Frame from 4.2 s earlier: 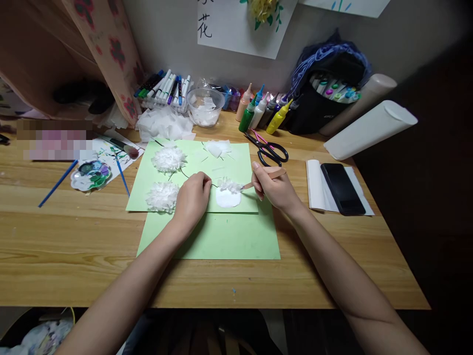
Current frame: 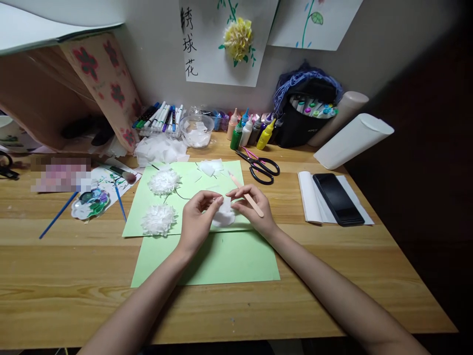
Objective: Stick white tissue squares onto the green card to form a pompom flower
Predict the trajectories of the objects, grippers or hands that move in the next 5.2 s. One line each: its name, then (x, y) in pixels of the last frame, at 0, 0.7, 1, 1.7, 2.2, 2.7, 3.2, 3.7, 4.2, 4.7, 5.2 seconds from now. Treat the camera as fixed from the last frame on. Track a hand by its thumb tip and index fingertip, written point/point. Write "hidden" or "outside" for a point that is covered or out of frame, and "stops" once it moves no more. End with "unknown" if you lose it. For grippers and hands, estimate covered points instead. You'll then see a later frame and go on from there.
wooden craft stick: (247, 195) (252, 193) (252, 194) (266, 189) (263, 195) (260, 197) (256, 198) (251, 193) stops
white tissue square: (225, 207) (190, 188) (203, 194) (238, 207) (233, 209) (231, 206) (228, 205) stops
white tissue square: (224, 209) (189, 190) (191, 192) (193, 195) stops
left hand: (223, 199)/(221, 199) (195, 186)/(192, 184) (205, 190)/(209, 183) (234, 202)/(234, 205) (232, 205)/(233, 205) (205, 194)/(210, 193) (203, 199)/(210, 197) stops
right hand: (232, 206)/(239, 197) (237, 195)/(244, 195) (237, 195)/(244, 195) (280, 168)/(276, 195) (266, 174)/(266, 203) (257, 179)/(259, 205) (253, 181)/(253, 206) (236, 182)/(248, 208) (241, 189)/(251, 213) (236, 186)/(247, 210) (239, 185)/(252, 209)

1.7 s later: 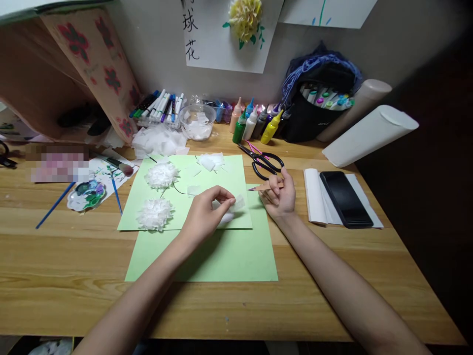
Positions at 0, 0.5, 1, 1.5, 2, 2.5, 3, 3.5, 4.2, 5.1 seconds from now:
wooden craft stick: (268, 186) (264, 193) (260, 194) (257, 195) (251, 190) (253, 197) (249, 195) stops
white tissue square: (236, 204) (232, 206) (230, 203) (226, 202) stops
left hand: (233, 199)/(233, 202) (231, 202)/(232, 201) (203, 190)/(208, 188) (200, 194)/(209, 192) stops
right hand: (284, 164)/(278, 193) (268, 170)/(267, 201) (259, 175)/(259, 203) (254, 177)/(253, 204) (236, 178)/(248, 206) (240, 186)/(251, 211) (235, 182)/(246, 208) (238, 181)/(252, 207) stops

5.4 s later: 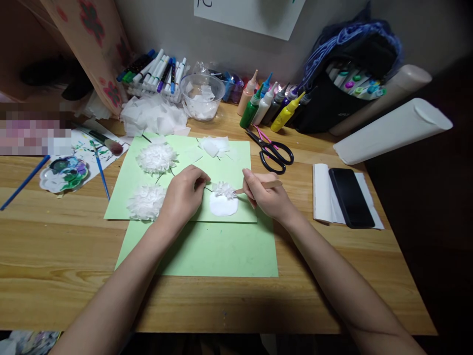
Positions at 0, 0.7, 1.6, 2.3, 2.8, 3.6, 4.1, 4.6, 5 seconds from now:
wooden craft stick: (258, 188) (288, 171) (256, 166) (279, 189) (276, 195) (268, 196) (268, 196) (257, 182) (276, 183)
white tissue square: hidden hidden (189, 149) (246, 218) (243, 198) (235, 196) stops
left hand: (201, 183)/(211, 183) (201, 182)/(210, 184) (182, 146)/(186, 150) (235, 212)/(238, 215) (233, 199)/(235, 194) (206, 183)/(210, 180) (202, 186)/(209, 180) (201, 188)/(212, 183) (202, 188)/(213, 184)
right hand: (242, 171)/(252, 200) (297, 143)/(274, 183) (270, 150)/(256, 171) (299, 165)/(280, 199) (287, 174)/(271, 207) (277, 177)/(265, 207) (271, 179)/(262, 207) (234, 172)/(255, 198) (263, 163)/(269, 197)

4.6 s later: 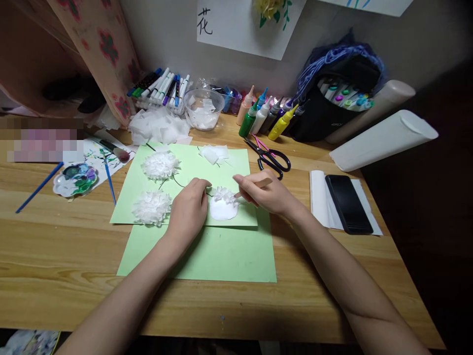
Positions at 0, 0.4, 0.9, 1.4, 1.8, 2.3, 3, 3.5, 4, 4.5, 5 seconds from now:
wooden craft stick: (253, 187) (272, 189) (264, 197) (250, 184) (266, 190) (262, 194) (250, 199) (258, 193) (269, 202) (264, 201) (248, 212)
right hand: (232, 179)/(252, 203) (259, 170)/(265, 202) (252, 185)/(256, 211) (235, 168)/(246, 197) (256, 171)/(260, 201) (251, 177)/(254, 205) (228, 192)/(247, 209) (243, 177)/(249, 205) (261, 185)/(259, 212) (254, 186)/(253, 212) (229, 204)/(243, 220)

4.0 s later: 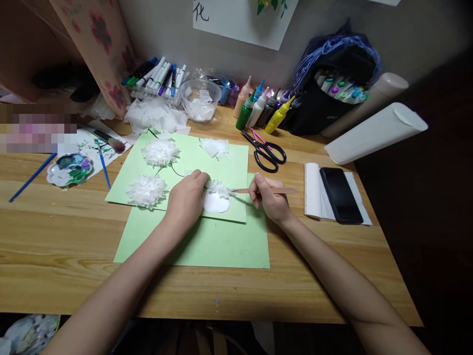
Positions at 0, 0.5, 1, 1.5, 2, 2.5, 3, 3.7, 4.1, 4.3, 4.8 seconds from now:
wooden craft stick: (263, 190) (259, 190) (243, 200) (257, 189) (252, 188) (261, 185) (268, 194) (252, 189) (260, 186) (260, 184) (254, 218)
green card with tissue flowers: (184, 176) (184, 176) (184, 176) (184, 176) (184, 176) (184, 176) (184, 176) (184, 176) (177, 176) (171, 185) (176, 182)
white tissue square: (190, 174) (190, 174) (190, 174) (190, 174) (190, 174) (190, 174) (190, 174) (186, 177) (190, 182) (215, 205) (220, 200)
left hand: (197, 186)/(208, 184) (197, 186)/(208, 184) (198, 187)/(209, 184) (197, 190)/(207, 189) (198, 189)/(208, 188) (198, 190)/(208, 187) (193, 196)/(201, 171) (183, 173)/(183, 173) (190, 176)/(189, 180) (211, 208)/(209, 209) (214, 195)/(216, 191)
right hand: (256, 174)/(253, 201) (249, 175)/(248, 201) (224, 192)/(238, 209) (245, 174)/(247, 201) (241, 173)/(244, 201) (247, 168)/(253, 197) (251, 190)/(257, 195) (235, 191)/(245, 192) (244, 188)/(257, 188) (243, 186)/(255, 187) (248, 208)/(241, 222)

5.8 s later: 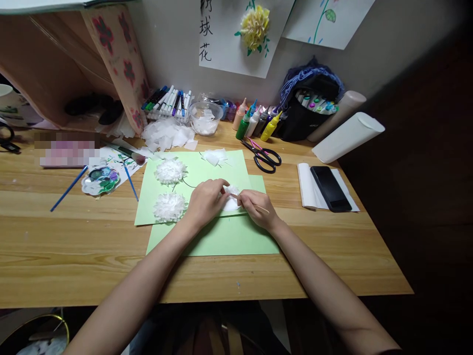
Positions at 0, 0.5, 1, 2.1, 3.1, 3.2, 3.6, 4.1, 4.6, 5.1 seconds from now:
wooden craft stick: (249, 202) (239, 182) (253, 189) (252, 197) (255, 195) (255, 196) (250, 197) (250, 196) (250, 189) (238, 176)
left hand: (228, 193)/(228, 187) (211, 189)/(218, 189) (212, 191)/(217, 190) (229, 197)/(226, 194) (223, 192)/(224, 194) (222, 191)/(223, 193) (223, 190)/(222, 193) (211, 185)/(217, 172) (210, 187)/(217, 172) (208, 190)/(218, 173)
right hand: (242, 196)/(241, 209) (232, 168)/(236, 188) (247, 175)/(245, 196) (246, 186)/(243, 203) (251, 181)/(245, 200) (250, 183)/(246, 202) (245, 186)/(242, 203) (245, 184)/(241, 201) (244, 176)/(241, 194) (224, 161)/(231, 183)

